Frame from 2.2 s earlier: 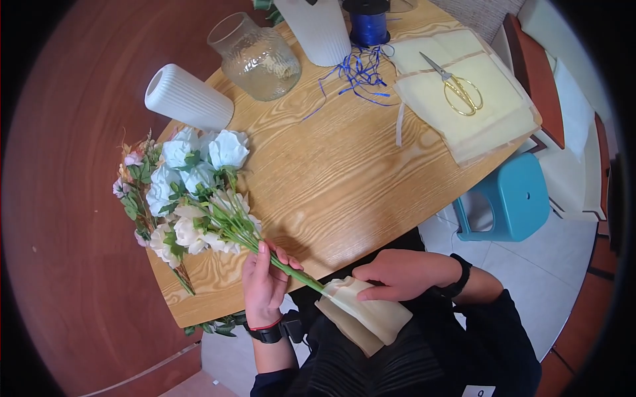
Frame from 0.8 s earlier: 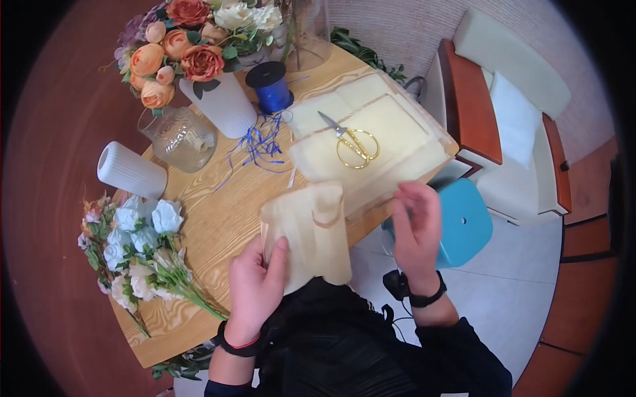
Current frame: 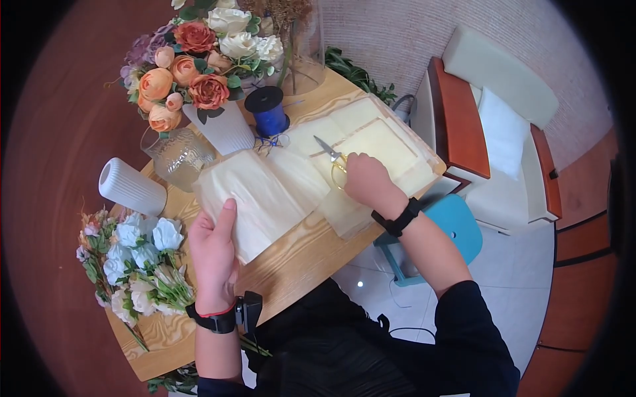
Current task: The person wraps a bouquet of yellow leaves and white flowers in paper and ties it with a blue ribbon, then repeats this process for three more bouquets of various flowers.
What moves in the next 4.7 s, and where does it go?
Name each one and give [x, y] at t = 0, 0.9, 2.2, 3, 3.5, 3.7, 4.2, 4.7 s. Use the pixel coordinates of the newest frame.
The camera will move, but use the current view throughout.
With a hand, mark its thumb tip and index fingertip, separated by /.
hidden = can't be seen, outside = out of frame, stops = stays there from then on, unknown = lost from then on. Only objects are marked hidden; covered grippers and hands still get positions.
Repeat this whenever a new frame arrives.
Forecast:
blue and white flower bouquet: [154, 273] [154, 273] [152, 290] [94, 303] [63, 298] [54, 275] [108, 258] [91, 257]
cream wrapping paper sheet: [260, 197] [332, 155] [348, 162] stops
gold-handled scissors: [338, 164] [365, 125] [353, 153] stops
left hand: [230, 201]/[237, 193] [316, 158]/[323, 154] [215, 333]/[213, 320] [175, 353]/[160, 336] [119, 356]/[108, 347] [106, 337]/[95, 329] [132, 321]/[119, 312] [117, 324]/[113, 321]
right hand: [351, 179]/[355, 169] [371, 148]/[378, 131] [253, 359]/[259, 348] [215, 370]/[222, 354] [205, 348]/[212, 340] [206, 343]/[213, 336] [206, 341]/[212, 335] unknown

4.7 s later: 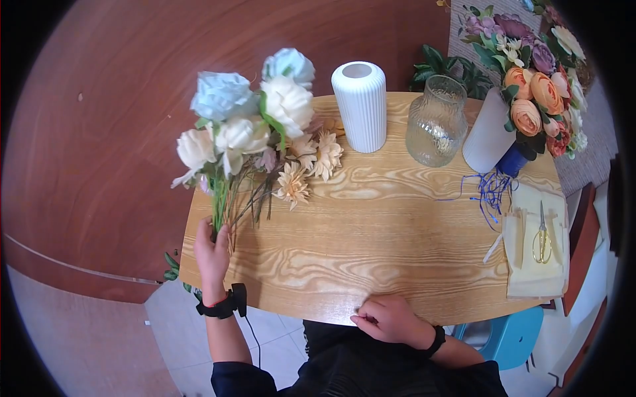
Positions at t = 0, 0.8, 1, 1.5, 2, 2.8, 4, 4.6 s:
blue and white flower bouquet: [243, 134] [242, 148] [243, 148] stops
left hand: [224, 227]/[219, 220] [229, 227]/[221, 222] [231, 226]/[223, 222] [239, 227]/[227, 219] [234, 234]/[224, 220] [337, 281]/[334, 279] [329, 285]/[328, 283] [330, 284]/[328, 282]

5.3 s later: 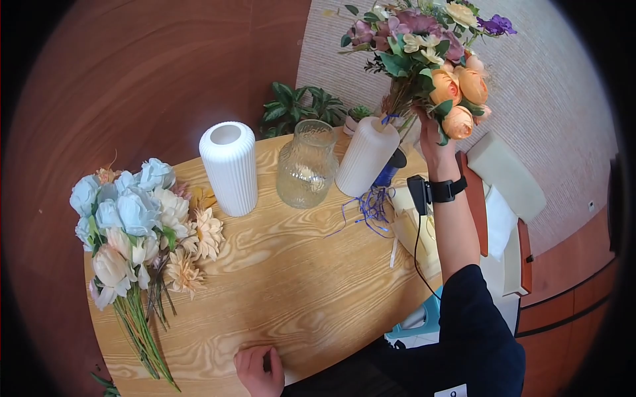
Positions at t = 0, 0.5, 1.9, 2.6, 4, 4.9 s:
peach and purple flower bouquet: [429, 67] [408, 77] [452, 93] [428, 51] [284, 333] [296, 297]
white ribbed vase: [367, 157] [372, 163] [374, 183] [354, 157] [362, 164] [362, 164]
blue ribbon piece: hidden hidden hidden hidden [344, 376] [326, 356]
right hand: [431, 108]/[435, 95] [416, 110]/[423, 99] [474, 112]/[459, 94] [443, 70]/[447, 57] [335, 320]/[321, 315] [334, 360]/[330, 348]

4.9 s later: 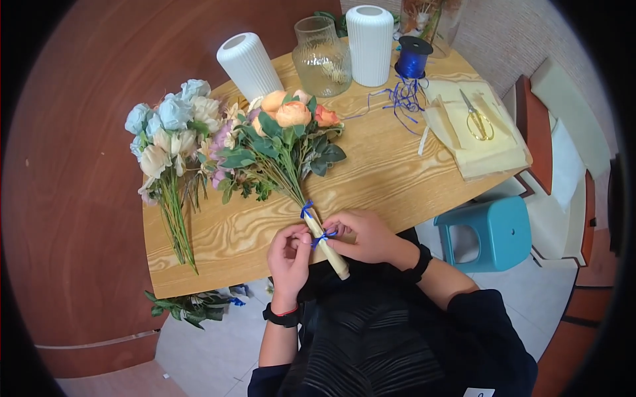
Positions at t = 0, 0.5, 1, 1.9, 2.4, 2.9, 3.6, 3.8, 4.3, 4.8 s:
left hand: [309, 236]/[303, 225] [319, 246]/[313, 237] [313, 243]/[310, 242] [306, 241]/[301, 237] [316, 249]/[306, 236] [312, 247]/[302, 232] [274, 241]/[260, 226] [310, 239]/[297, 219] [326, 243]/[319, 217] [329, 249]/[320, 217]

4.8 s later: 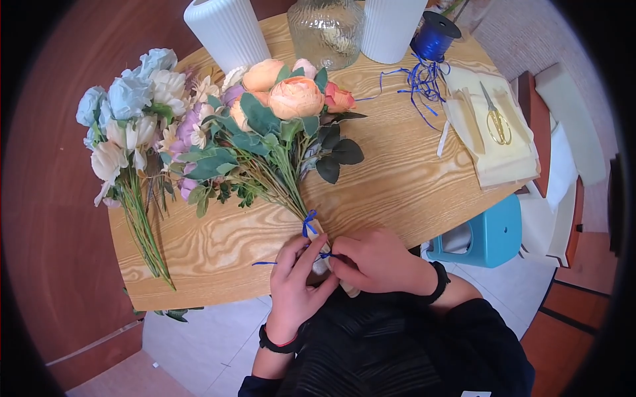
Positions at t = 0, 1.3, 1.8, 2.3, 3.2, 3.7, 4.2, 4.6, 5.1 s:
left hand: [332, 271]/[323, 237] [333, 270]/[318, 238] [319, 263]/[314, 254] [318, 261]/[315, 254] [322, 262]/[318, 254] [325, 263]/[320, 256] [322, 264]/[318, 257] [324, 265]/[319, 257] [327, 265]/[323, 263]
right hand: [335, 265]/[344, 257] [353, 313]/[359, 306] [334, 258]/[335, 247] [337, 260]/[336, 254] [340, 255]/[343, 245] [336, 256]/[339, 246] [335, 264]/[338, 252] [339, 264]/[340, 255] [342, 253]/[344, 246]

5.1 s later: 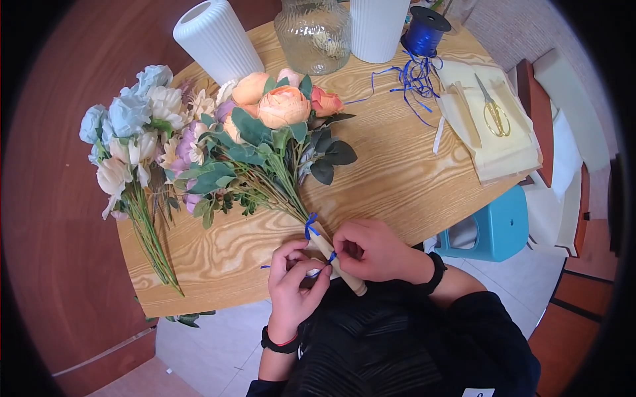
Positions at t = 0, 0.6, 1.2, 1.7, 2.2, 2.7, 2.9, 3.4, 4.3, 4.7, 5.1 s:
peach and purple flower bouquet: [264, 146] [258, 141] [258, 135] [257, 146] [259, 145] [256, 145] [257, 145] [259, 143] [260, 145] [260, 146] [265, 163]
blue ribbon piece: [331, 258] [335, 254] [341, 248] [322, 264] [330, 261] [401, 215] [423, 197] [446, 68] [422, 79] stops
left hand: [327, 267]/[321, 265] [322, 273]/[317, 271] [319, 279]/[313, 277] [327, 275]/[316, 261] [314, 275]/[306, 269] [313, 275]/[303, 270] [312, 274]/[304, 269] [311, 275]/[302, 271] [313, 275]/[304, 269] [315, 274]/[306, 267] [313, 272]/[300, 262]
right hand: [339, 255]/[341, 248] [346, 244]/[348, 234] [350, 238]/[355, 227] [329, 254]/[332, 249] [344, 253]/[346, 243] [414, 185]/[418, 178] [430, 169]/[434, 166] [466, 54]/[463, 52] [306, 253]/[321, 239] [298, 251]/[310, 246] [300, 264]/[313, 257]

